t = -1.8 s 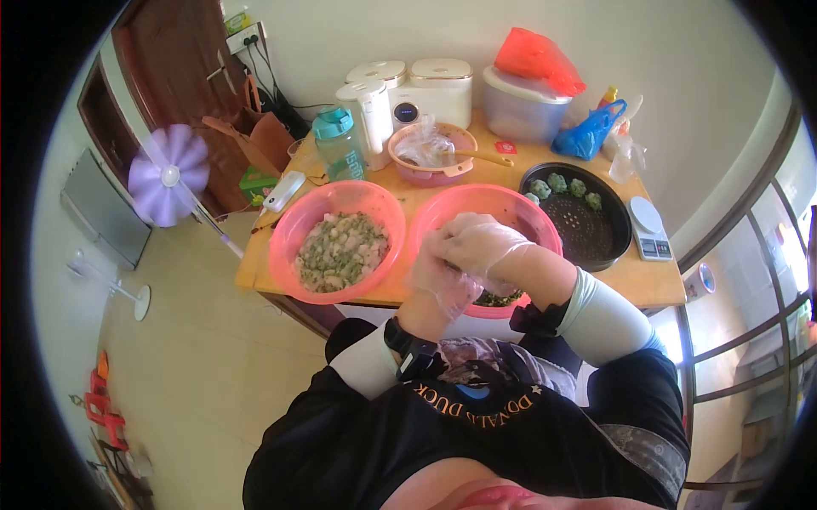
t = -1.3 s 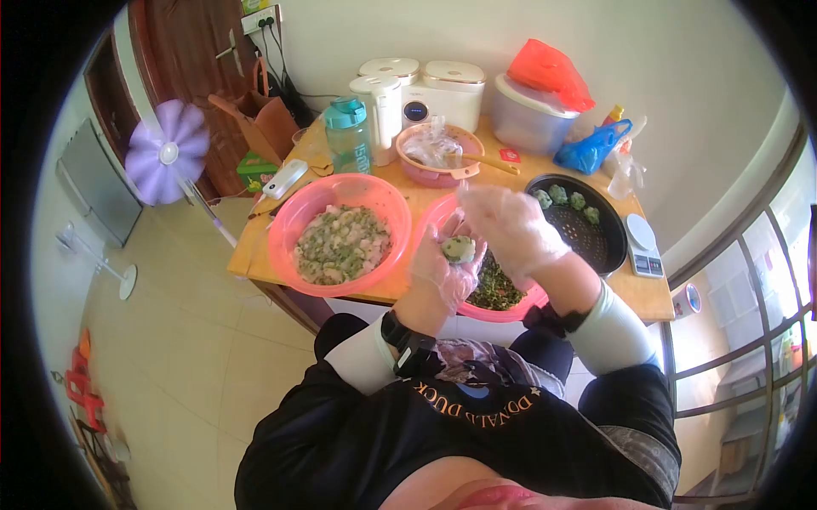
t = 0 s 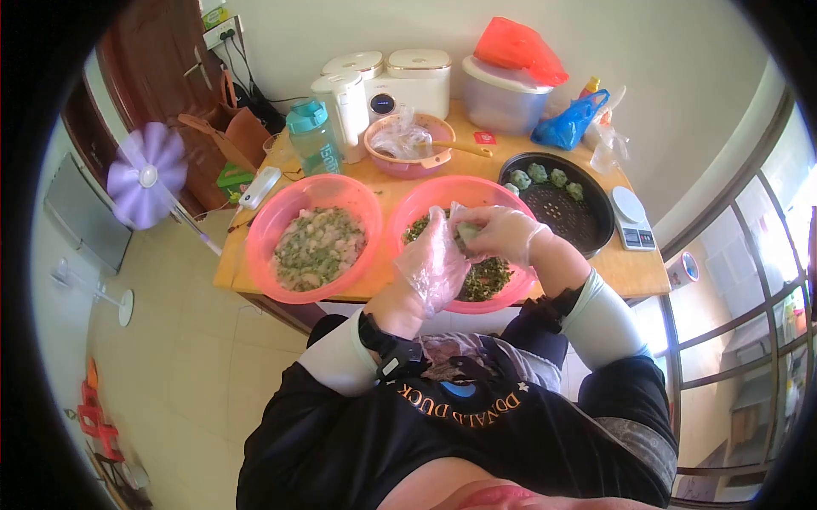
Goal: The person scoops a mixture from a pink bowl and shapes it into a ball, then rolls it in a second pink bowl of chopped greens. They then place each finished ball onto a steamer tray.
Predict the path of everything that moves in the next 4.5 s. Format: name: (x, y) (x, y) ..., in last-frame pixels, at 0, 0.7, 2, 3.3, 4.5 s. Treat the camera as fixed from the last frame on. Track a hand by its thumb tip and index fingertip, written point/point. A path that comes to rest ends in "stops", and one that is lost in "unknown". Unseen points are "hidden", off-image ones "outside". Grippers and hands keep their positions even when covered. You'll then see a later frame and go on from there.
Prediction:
green and white vegetable ball: (467, 235) (525, 224) (558, 237) stops
left hand: (433, 208)/(479, 210) (475, 262)/(475, 201) (411, 241)/(412, 216) unknown
right hand: (466, 245)/(449, 225) (537, 216)/(515, 201) (560, 236)/(558, 228) (592, 200)/(585, 208) (458, 281)/(475, 284)

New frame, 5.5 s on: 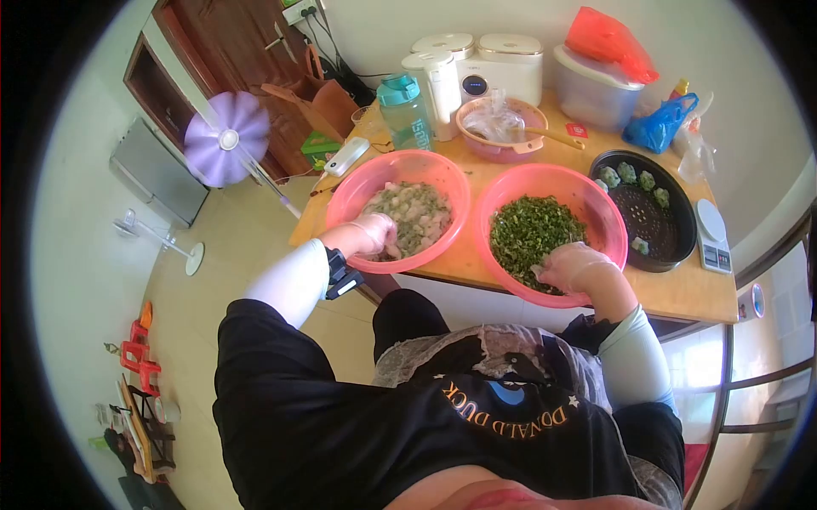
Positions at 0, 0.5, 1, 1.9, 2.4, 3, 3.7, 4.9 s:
green and white vegetable mixture lump: hidden hidden hidden hidden (372, 204) (481, 209) hidden hidden
left hand: (382, 249)/(391, 241) (389, 257)/(399, 251) (392, 240)/(399, 238) (382, 231)/(386, 226) (373, 215)/(378, 205) (455, 173)/(472, 182) (522, 195)/(540, 196) (519, 205)/(513, 183)
right hand: (539, 278)/(553, 278) (538, 274)/(552, 277) (537, 273)/(551, 278) (538, 275)/(550, 274) (538, 274)/(549, 274) (544, 246)/(550, 248) (516, 207)/(511, 188) (519, 220)/(514, 219)

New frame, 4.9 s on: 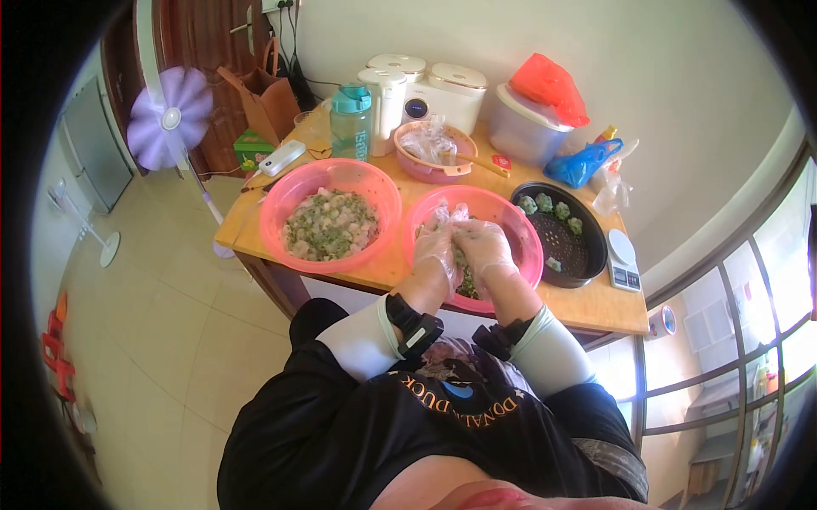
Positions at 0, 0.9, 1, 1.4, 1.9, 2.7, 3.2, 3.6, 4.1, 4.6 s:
green and white vegetable mixture lump: hidden (449, 243) (448, 243) (443, 241) (441, 238) (431, 228) (436, 238) (438, 235) (438, 244) (440, 244)
left hand: (452, 217)/(447, 199) (419, 207)/(448, 190) (419, 209)/(450, 192) (422, 214)/(448, 197) (418, 217)/(445, 198) (408, 205)/(435, 182) (425, 211)/(451, 196) (424, 208)/(452, 196) (434, 217)/(459, 208) (434, 217)/(457, 207)
right hand: (450, 231)/(445, 231) (443, 226)/(441, 228) (441, 227)/(439, 229) (444, 229)/(436, 228) (449, 210)/(452, 214) (446, 224)/(441, 219) (435, 242)/(436, 240) (434, 225)/(442, 222) (453, 249)/(447, 242) (453, 246)/(443, 237)

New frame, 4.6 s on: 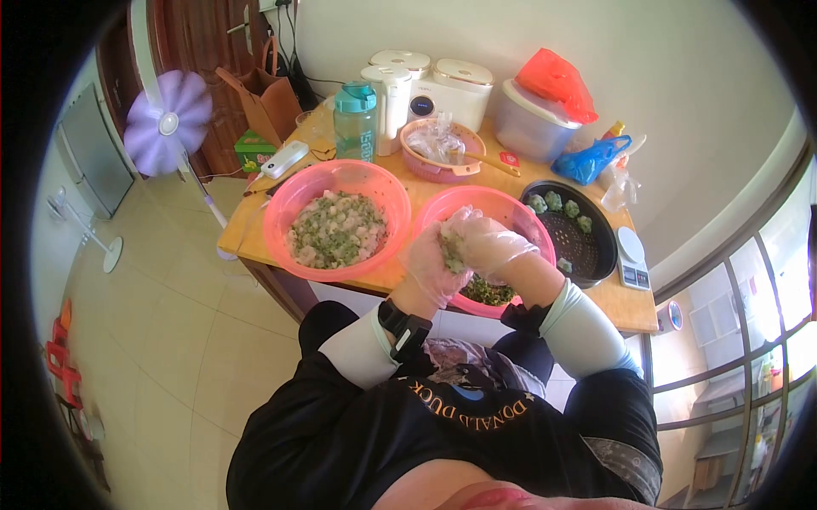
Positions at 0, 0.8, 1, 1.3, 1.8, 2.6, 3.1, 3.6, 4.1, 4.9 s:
left hand: (445, 221)/(468, 210) (448, 221)/(468, 206) (445, 219)/(464, 207) (440, 217)/(459, 202) (436, 214)/(460, 203) (432, 212)/(453, 198) (445, 215)/(461, 206) (444, 217)/(452, 214) (446, 214)/(464, 207) (433, 215)/(452, 197)
right hand: (465, 251)/(455, 242) (459, 252)/(449, 241) (465, 246)/(450, 239) (470, 255)/(452, 249) (450, 234)/(446, 239) (454, 220)/(454, 237) (449, 231)/(444, 222) (453, 234)/(455, 233) (460, 239)/(455, 232) (451, 246)/(450, 239)

